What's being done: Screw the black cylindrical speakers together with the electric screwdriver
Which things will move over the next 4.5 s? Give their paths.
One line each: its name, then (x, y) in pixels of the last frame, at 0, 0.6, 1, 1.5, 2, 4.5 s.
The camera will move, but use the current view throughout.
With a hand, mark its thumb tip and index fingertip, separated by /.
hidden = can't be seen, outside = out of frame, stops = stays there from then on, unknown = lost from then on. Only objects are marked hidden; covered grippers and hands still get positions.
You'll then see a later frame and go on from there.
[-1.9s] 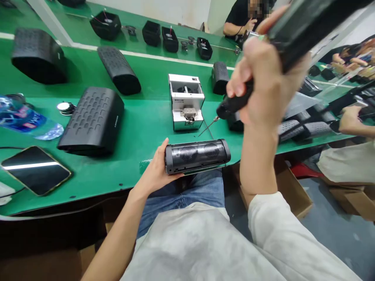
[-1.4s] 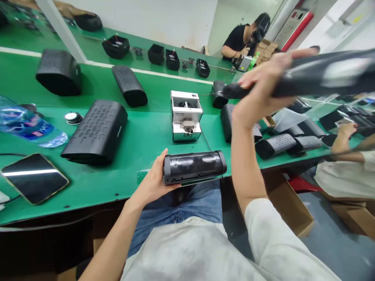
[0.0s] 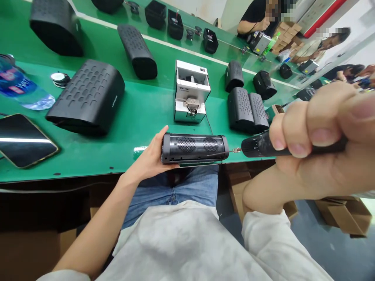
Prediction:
black electric screwdriver: (270, 43) (278, 96) (283, 130) (293, 119) outside (337, 19)

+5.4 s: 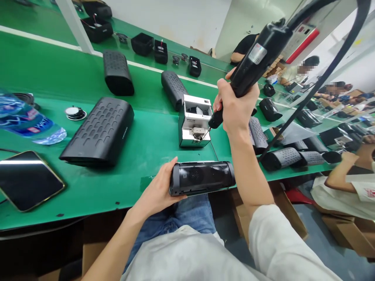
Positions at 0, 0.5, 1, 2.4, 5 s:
black electric screwdriver: (249, 69) hidden hidden (350, 204) (255, 170)
black cylindrical speaker: (203, 177) (197, 175) (195, 175) hidden (227, 98)

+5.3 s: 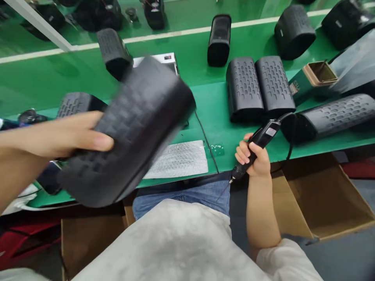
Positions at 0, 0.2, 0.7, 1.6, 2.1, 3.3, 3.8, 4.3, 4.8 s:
black electric screwdriver: (255, 147) (251, 153) (217, 151) (224, 154) (224, 159) (225, 151) (224, 155) (224, 160) (223, 164)
black cylindrical speaker: (130, 133) (156, 161) (137, 177) (78, 180) (116, 164) (122, 156) (106, 167) (127, 182) (140, 178)
left hand: (139, 140)/(147, 136) (162, 163)/(170, 144) (160, 158)/(166, 135) (141, 176)/(133, 140) (141, 172)/(127, 139) (142, 164)/(139, 141) (142, 192)/(135, 159) (140, 201)/(133, 165) (143, 195)/(135, 168)
right hand: (249, 144)/(246, 140) (240, 149)/(239, 144) (195, 157)/(208, 144) (202, 156)/(221, 131) (203, 158)/(225, 135) (206, 151)/(224, 144) unknown

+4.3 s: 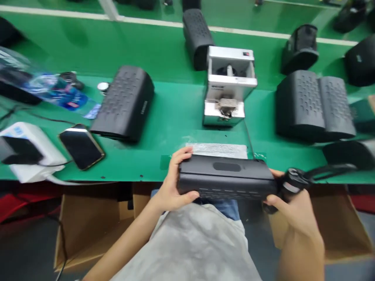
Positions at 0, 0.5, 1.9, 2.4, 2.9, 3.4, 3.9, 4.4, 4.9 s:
black electric screwdriver: (284, 169) (283, 174) hidden outside hidden hidden hidden hidden hidden
black cylindrical speaker: (227, 178) (220, 177) (214, 181) (219, 161) (221, 173) (222, 167) (221, 166) (221, 166) (215, 165)
left hand: (198, 197)/(189, 156) (197, 191)/(189, 159) (192, 195)/(193, 152) (196, 174)/(194, 154) (193, 183)/(195, 147) (198, 179)/(193, 142) (199, 181)/(190, 137) (200, 183)/(191, 138) (199, 181)/(195, 142)

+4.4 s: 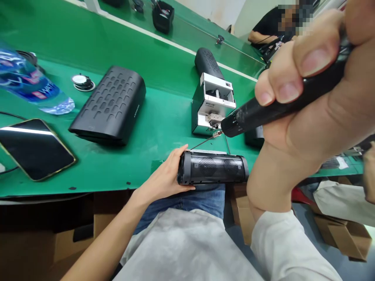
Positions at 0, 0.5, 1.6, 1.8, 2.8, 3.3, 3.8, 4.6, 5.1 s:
black electric screwdriver: (305, 90) (249, 60) (374, 44) (327, 37) (337, 97) (363, 79) (325, 35) (321, 94) (300, 100)

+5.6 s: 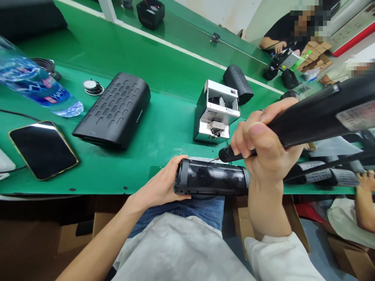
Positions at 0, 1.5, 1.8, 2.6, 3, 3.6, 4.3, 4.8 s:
black electric screwdriver: (296, 125) (369, 138) (368, 127) (322, 138) hidden (344, 71) outside outside
right hand: (242, 125)/(259, 125) outside (339, 100)/(349, 112) (283, 135)/(287, 131) (309, 115)/(306, 80) (306, 54)/(310, 69) outside outside

